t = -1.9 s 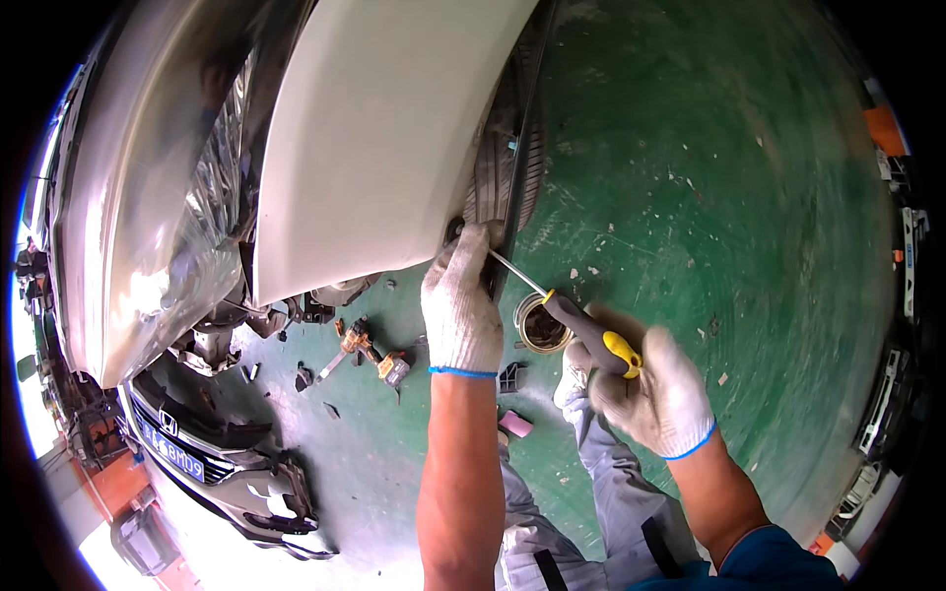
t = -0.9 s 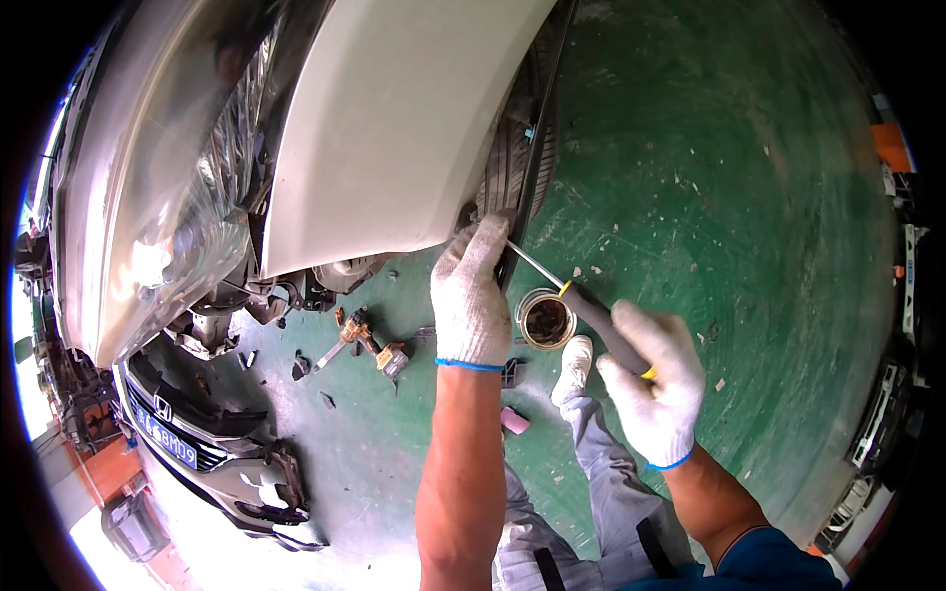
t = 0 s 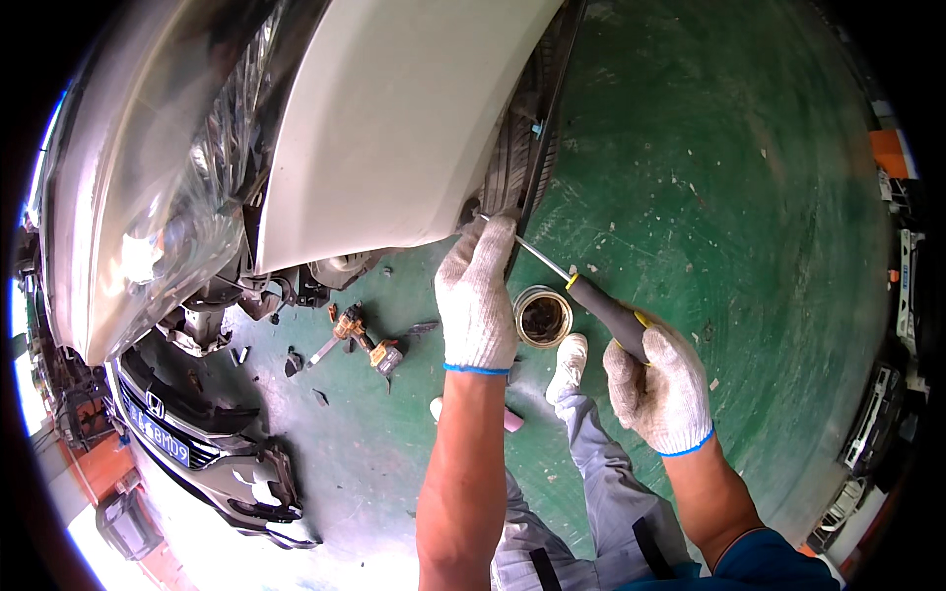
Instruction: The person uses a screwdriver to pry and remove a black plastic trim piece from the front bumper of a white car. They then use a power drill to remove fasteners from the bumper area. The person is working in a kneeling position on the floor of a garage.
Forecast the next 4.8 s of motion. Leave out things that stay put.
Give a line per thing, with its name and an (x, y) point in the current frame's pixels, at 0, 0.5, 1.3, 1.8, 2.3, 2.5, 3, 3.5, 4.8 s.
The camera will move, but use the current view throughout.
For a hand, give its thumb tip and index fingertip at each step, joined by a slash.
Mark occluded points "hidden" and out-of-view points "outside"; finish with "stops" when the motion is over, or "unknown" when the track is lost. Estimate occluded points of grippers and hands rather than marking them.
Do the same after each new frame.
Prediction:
yellow and gray screwdriver: (578, 287) (578, 286) (588, 283) (592, 279) (595, 280) (577, 296) (575, 293) (574, 292) (655, 345)
left hand: (496, 222)/(504, 216) (493, 220)/(501, 214) (496, 209)/(509, 208) (504, 201)/(527, 208) (503, 199)/(523, 199) (497, 211)/(511, 209) (496, 219)/(506, 214) (470, 209)/(485, 201) (535, 351)/(530, 349)
right hand: (653, 324)/(606, 308) (617, 350)/(627, 289) (630, 353)/(620, 290) (639, 339)/(636, 283) (666, 313)/(622, 295) (625, 355)/(618, 307) (623, 363)/(628, 298) (624, 344)/(618, 305) (705, 384)/(707, 355)

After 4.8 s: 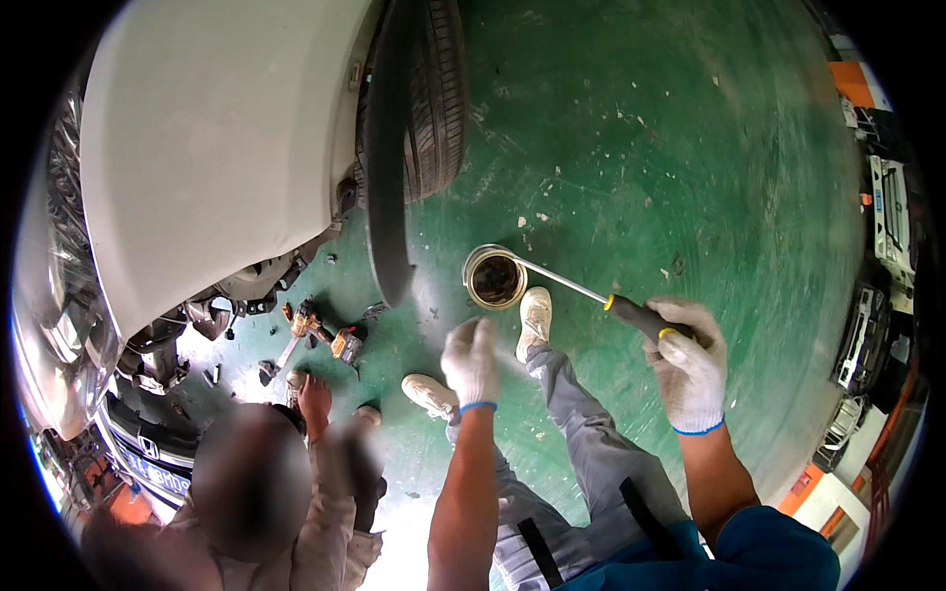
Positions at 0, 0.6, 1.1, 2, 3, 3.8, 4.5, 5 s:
yellow and gray screwdriver: (608, 303) (542, 331) (466, 376) (405, 320) (418, 303) (410, 309) (420, 299) (423, 298)
left hand: (485, 320)/(481, 317) (278, 281)/(268, 258) (208, 255)/(219, 217) (256, 240)/(262, 206) (332, 181)/(338, 163) (319, 203)/(331, 178) (340, 186)/(345, 151) (323, 201)/(329, 165)
right hand: (671, 342)/(671, 308) (604, 332)/(592, 313) (500, 436)/(483, 352) (426, 389)/(422, 311) (424, 362)/(439, 289) (413, 364)/(426, 293) (427, 356)/(437, 280) (442, 354)/(441, 283)

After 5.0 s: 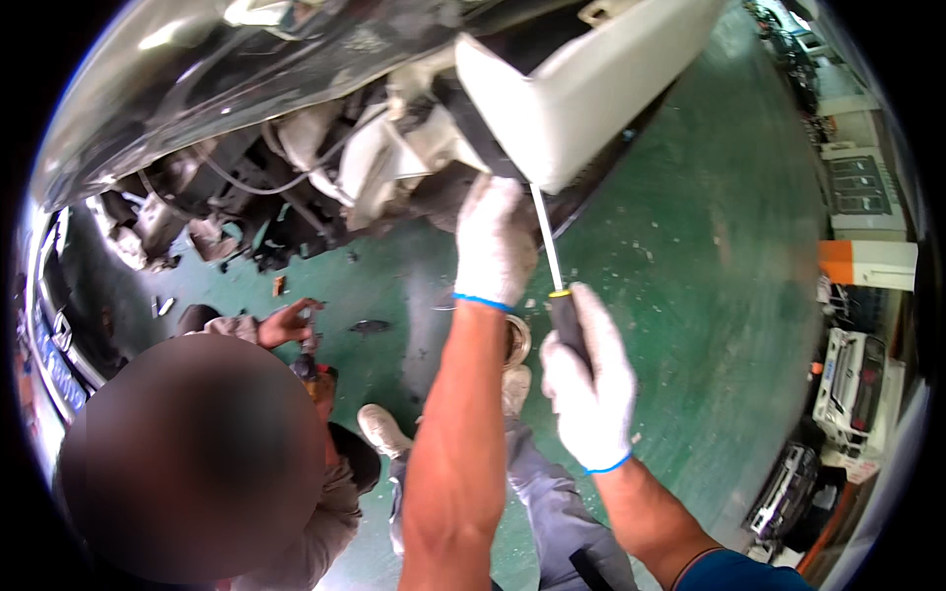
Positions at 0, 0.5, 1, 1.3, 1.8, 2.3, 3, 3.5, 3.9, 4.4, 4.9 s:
yellow and gray screwdriver: (560, 297) (588, 290) (620, 270) (602, 293) (608, 272) (627, 257) (599, 301) (634, 289) (624, 273) (602, 286) (590, 288)
left hand: (511, 175)/(516, 153) (521, 168)/(533, 154) (523, 162)/(538, 158) (500, 168)/(523, 161) (497, 158)/(525, 145) (492, 152)/(523, 167) (423, 152)/(457, 135) (465, 149)/(448, 131) (470, 165)/(442, 145) (482, 161)/(516, 173) (530, 159)/(544, 182)
right hand: (560, 351)/(579, 290) (581, 346)/(596, 289) (633, 327)/(631, 262) (597, 349)/(615, 286) (606, 325)/(617, 264) (639, 308)/(633, 248) (600, 356)/(618, 289) (637, 336)/(640, 271) (646, 332)/(646, 262) (610, 343)/(616, 273) (570, 340)/(605, 280)

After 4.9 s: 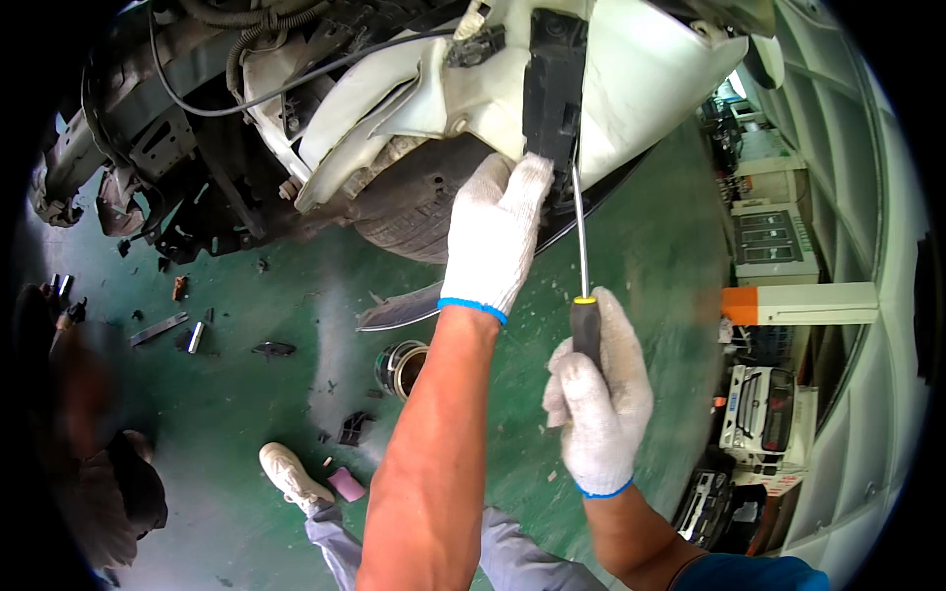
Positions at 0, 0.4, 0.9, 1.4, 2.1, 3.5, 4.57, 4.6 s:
yellow and gray screwdriver: (585, 303) (619, 291) (604, 322) (567, 312) (552, 298) (589, 278) (644, 213) (643, 214)
black plastic bumper bracket: (554, 89) (554, 89) (554, 89) (554, 89) (554, 89) (554, 89) (521, 94) (523, 90)
left hand: (536, 156)/(535, 188) (539, 162)/(524, 193) (541, 169)/(527, 194) (543, 177)/(533, 199) (536, 181)/(523, 203) (527, 187)/(527, 197) (555, 118)/(483, 83) (555, 116)/(490, 81)
right hand: (567, 360)/(595, 297) (610, 343)/(626, 283) (595, 385)/(619, 306) (538, 360)/(575, 308) (554, 349)/(537, 290) (610, 313)/(580, 270) (677, 267)/(650, 201) (677, 268)/(650, 203)

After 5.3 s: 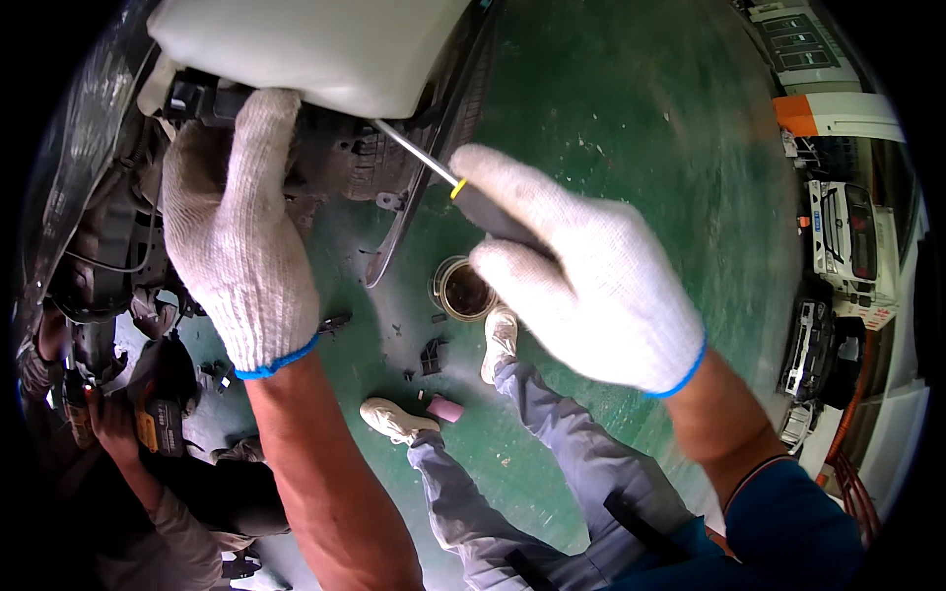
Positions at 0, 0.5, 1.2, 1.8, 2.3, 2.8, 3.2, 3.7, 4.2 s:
yellow and gray screwdriver: (461, 191) (481, 165) (516, 202) (482, 182) (497, 167) (510, 151) (490, 180) (499, 156) (509, 267)
black plastic bumper bracket: (244, 106) (243, 117) (242, 107) (237, 98) (257, 109) (254, 117) (238, 121) (242, 133) (277, 322)
left hand: (274, 96)/(261, 97) (261, 109)/(244, 105) (257, 101)/(259, 98) (266, 94)/(241, 88) (283, 97)/(248, 88) (290, 103)/(274, 99) (257, 155)/(260, 77) (313, 122)/(277, 74) (223, 334)/(234, 314)
right hand: (498, 257)/(474, 168) (553, 218)/(492, 139) (547, 265)/(515, 179) (523, 245)/(491, 167) (544, 222)/(493, 153) (562, 185)/(499, 125) (542, 236)/(493, 157) (550, 195)/(488, 128) (556, 311)/(502, 245)

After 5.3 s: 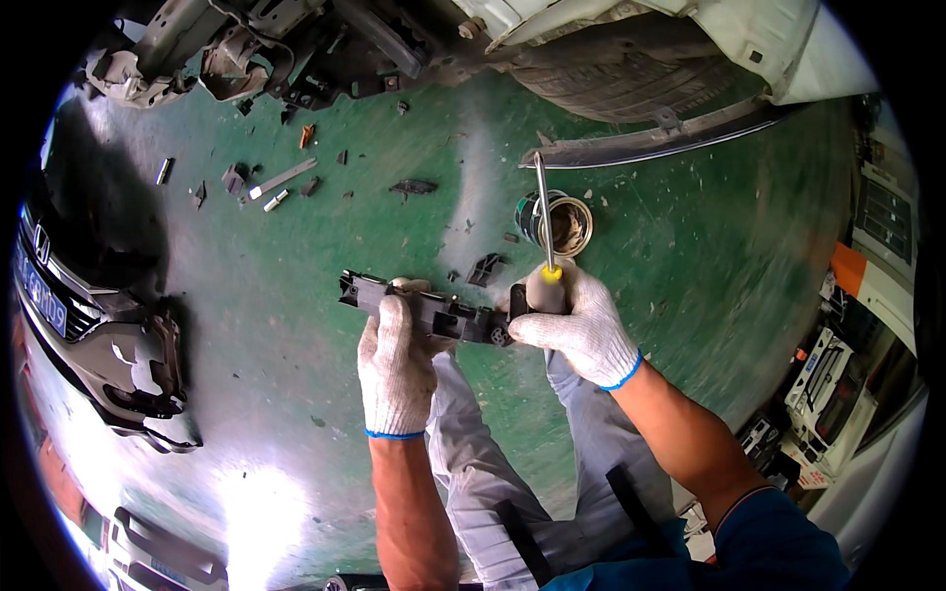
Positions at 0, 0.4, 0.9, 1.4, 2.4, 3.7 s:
yellow and gray screwdriver: (551, 266) (528, 278) (522, 296) (505, 303) (540, 331) (646, 411)
black plastic bumper bracket: (432, 312) (426, 318) (430, 323) (430, 317) (365, 224) (365, 224)
left hand: (387, 296)/(417, 286) (401, 330)/(400, 297) (402, 341)/(395, 303) (404, 326)/(401, 305) (384, 398)/(370, 393) unknown
right hand: (517, 328)/(524, 302) (501, 332)/(505, 308) (500, 334)/(503, 312) (503, 332)/(504, 303) (546, 366)/(552, 351) (637, 425)/(634, 426)

